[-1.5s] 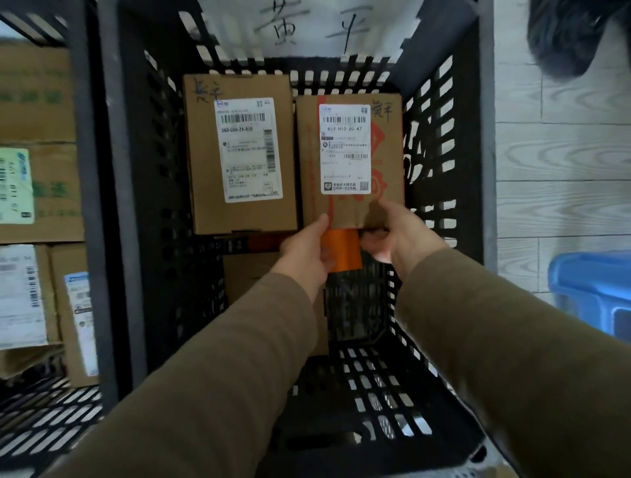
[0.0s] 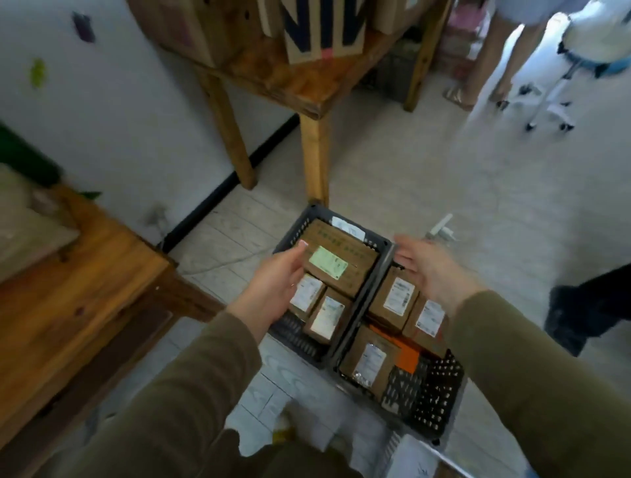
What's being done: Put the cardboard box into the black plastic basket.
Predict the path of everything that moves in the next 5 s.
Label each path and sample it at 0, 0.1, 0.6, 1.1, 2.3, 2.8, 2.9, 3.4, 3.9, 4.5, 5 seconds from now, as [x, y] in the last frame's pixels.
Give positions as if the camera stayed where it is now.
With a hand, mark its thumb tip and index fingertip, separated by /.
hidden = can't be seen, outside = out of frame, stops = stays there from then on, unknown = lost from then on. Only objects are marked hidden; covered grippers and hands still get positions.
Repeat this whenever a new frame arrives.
small cardboard box printed 'clap clap': [28, 225] [28, 225] [28, 225] [28, 225] [13, 233] [8, 217] outside outside outside outside outside
left hand: [308, 246]/[310, 251] [269, 240]/[273, 243] outside unknown
right hand: [390, 234]/[394, 238] [362, 220]/[368, 225] outside/[50, 209] outside outside/[11, 188] outside outside outside outside outside outside

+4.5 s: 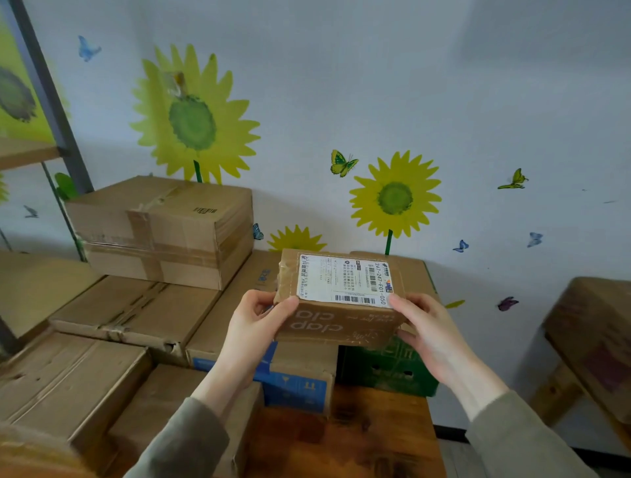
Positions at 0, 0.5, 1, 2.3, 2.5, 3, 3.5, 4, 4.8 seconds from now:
small cardboard box printed 'clap clap': [338, 297] [345, 306] [352, 313] [401, 397] [452, 470] outside outside outside outside
left hand: [296, 296]/[285, 295] [304, 300]/[291, 284] [321, 318]/[298, 311] [377, 389]/[377, 380] [423, 455]/[423, 438] outside outside outside outside
right hand: [384, 295]/[387, 298] [395, 297]/[390, 285] [390, 294]/[389, 298] [424, 402]/[415, 392] outside/[471, 471] outside outside outside outside

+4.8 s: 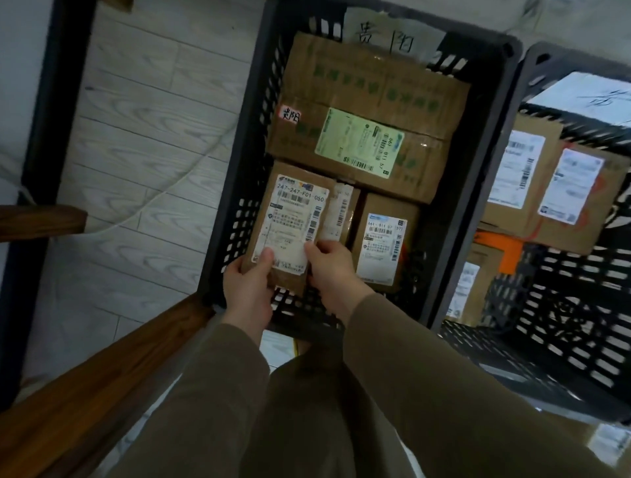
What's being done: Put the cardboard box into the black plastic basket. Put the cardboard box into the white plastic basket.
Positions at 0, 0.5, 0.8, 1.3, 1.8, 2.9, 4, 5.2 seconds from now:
small cardboard box printed 'clap clap': [288, 226] [268, 208] [270, 208] [271, 207] [271, 209] [153, 371] hidden hidden
left hand: [271, 252]/[259, 251] [250, 234]/[242, 251] [253, 231]/[249, 248] [257, 229]/[254, 246] [258, 232]/[257, 247] unknown
right hand: [307, 243]/[303, 241] [285, 230]/[284, 230] [284, 227]/[285, 229] [288, 223]/[287, 229] [299, 222]/[300, 226] [319, 242]/[288, 359] unknown

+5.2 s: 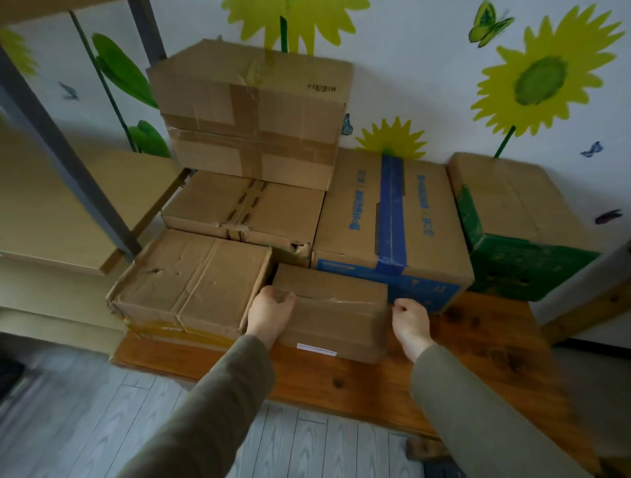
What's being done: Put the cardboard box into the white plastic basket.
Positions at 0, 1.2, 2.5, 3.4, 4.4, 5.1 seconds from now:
cardboard box with red-and-blue sticker: [330, 312] [366, 253] [388, 193] [377, 189] [394, 178] [422, 202]
left hand: [291, 292]/[278, 289] [300, 230]/[279, 222] [314, 155]/[288, 154] [299, 169]/[277, 164] [360, 198]/[325, 192] [360, 214]/[365, 214]
right hand: [398, 305]/[395, 302] [453, 235]/[439, 238] [471, 177]/[480, 175] [455, 210]/[462, 192] [411, 188]/[401, 196] [451, 213]/[442, 204]

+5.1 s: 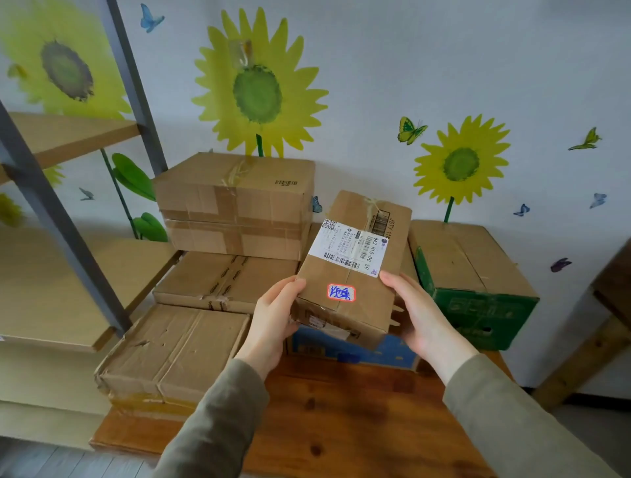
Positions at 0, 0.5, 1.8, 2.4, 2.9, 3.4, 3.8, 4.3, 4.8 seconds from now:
cardboard box with red-and-blue sticker: [352, 267] [406, 310] hidden hidden hidden hidden hidden hidden hidden
left hand: [304, 280]/[310, 279] [375, 302]/[373, 299] unknown
right hand: [378, 274]/[375, 267] [432, 318]/[438, 313] unknown

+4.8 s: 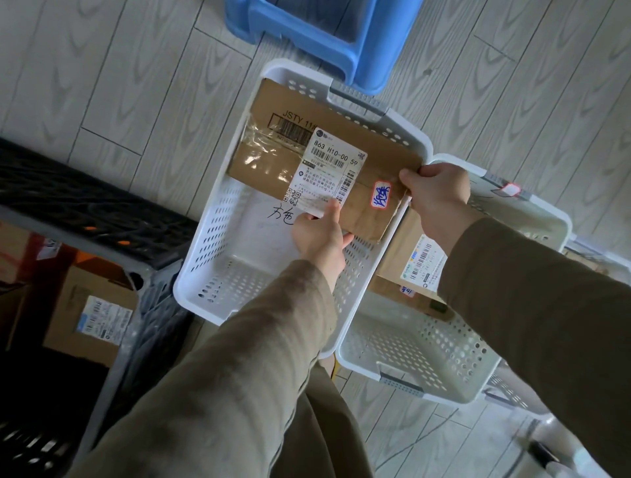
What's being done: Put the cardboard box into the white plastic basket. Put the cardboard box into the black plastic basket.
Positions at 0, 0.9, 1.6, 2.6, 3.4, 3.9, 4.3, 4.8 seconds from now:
left hand: [337, 201]/[330, 209] [325, 190]/[327, 208] [121, 206]/[128, 262] unknown
right hand: [400, 167]/[409, 170] [407, 187]/[406, 178] [316, 132]/[333, 134] unknown

